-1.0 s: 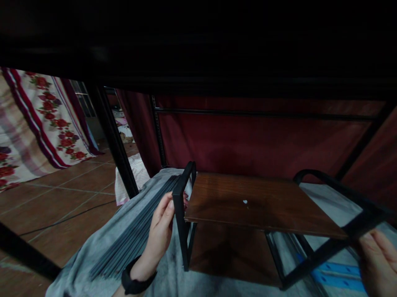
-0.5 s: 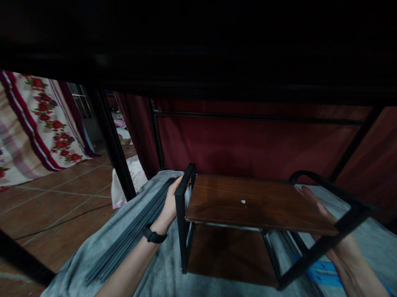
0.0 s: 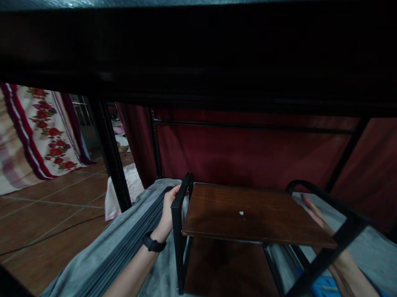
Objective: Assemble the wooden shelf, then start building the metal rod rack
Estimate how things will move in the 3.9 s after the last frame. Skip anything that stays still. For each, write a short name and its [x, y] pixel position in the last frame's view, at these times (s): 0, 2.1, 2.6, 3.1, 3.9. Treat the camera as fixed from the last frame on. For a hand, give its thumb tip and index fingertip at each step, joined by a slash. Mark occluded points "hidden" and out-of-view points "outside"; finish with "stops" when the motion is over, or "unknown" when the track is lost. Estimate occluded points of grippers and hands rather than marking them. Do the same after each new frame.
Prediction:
two-tier wooden shelf with black frame: [245, 233] hidden [231, 230] [233, 229] [239, 232]

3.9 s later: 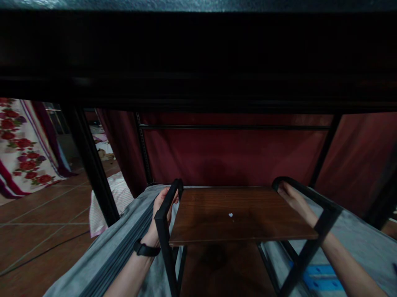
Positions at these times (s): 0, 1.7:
right hand: [278, 189]/[275, 186] [276, 187]/[278, 195]

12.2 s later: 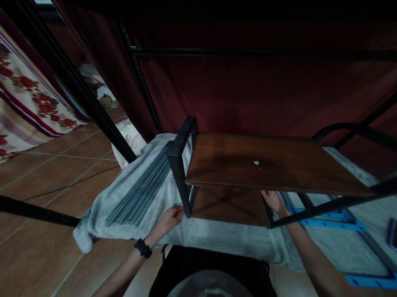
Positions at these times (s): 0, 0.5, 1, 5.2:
two-tier wooden shelf with black frame: [251, 177] [252, 177] [251, 178] [232, 173]
left hand: [186, 212]/[183, 217] [190, 213]/[185, 217] [190, 214]/[188, 217] [214, 261]/[209, 245]

